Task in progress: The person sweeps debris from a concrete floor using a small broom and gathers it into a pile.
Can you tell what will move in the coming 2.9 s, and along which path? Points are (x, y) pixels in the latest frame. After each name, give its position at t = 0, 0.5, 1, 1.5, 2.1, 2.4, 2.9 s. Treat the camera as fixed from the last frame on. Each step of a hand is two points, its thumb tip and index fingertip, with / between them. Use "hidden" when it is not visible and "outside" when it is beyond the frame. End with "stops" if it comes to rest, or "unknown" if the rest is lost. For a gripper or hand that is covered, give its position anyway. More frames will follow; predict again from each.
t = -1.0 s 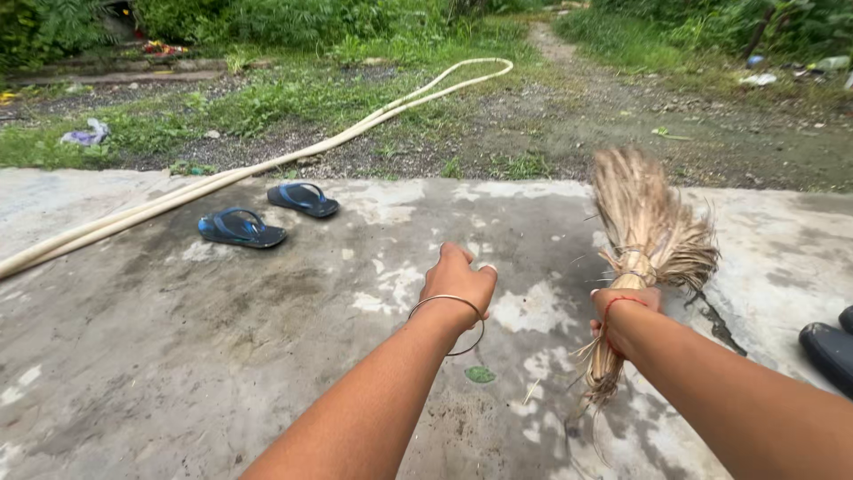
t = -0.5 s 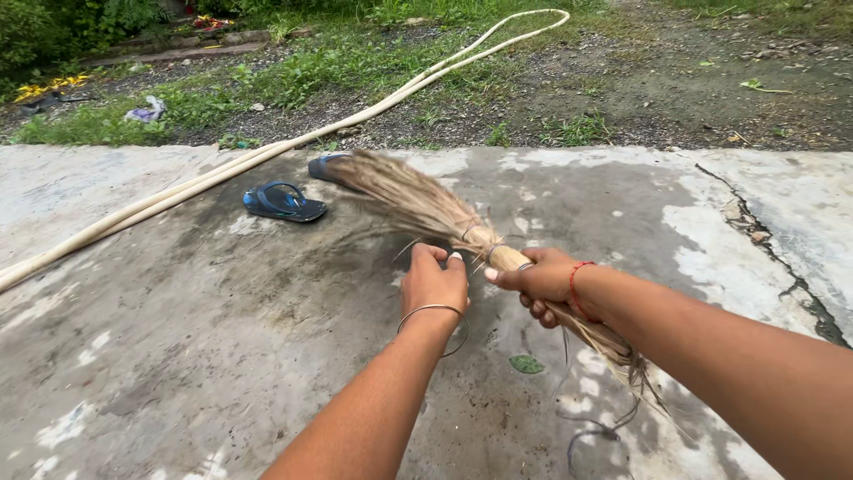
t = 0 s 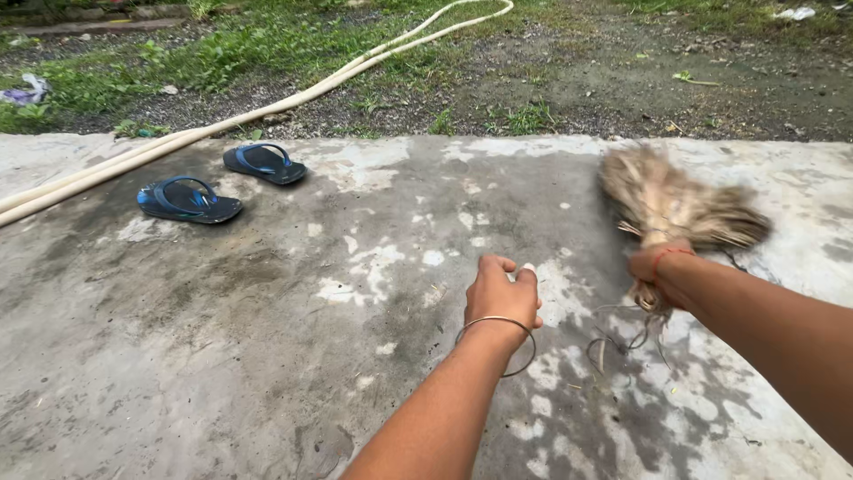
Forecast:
straw hand broom: (665, 229) (360, 270) (287, 216) (538, 439) (328, 339) outside (234, 298)
left hand: (526, 272)/(512, 271) (353, 252)/(367, 289) (303, 278)/(289, 265) outside/(478, 426) (265, 416)/(241, 374) outside (189, 399)/(163, 375)
right hand: (636, 252)/(654, 244) (409, 311)/(397, 275) (346, 160)/(344, 173) (329, 323)/(336, 320) (322, 277)/(330, 274) (318, 290)/(320, 285) (280, 312)/(287, 302)

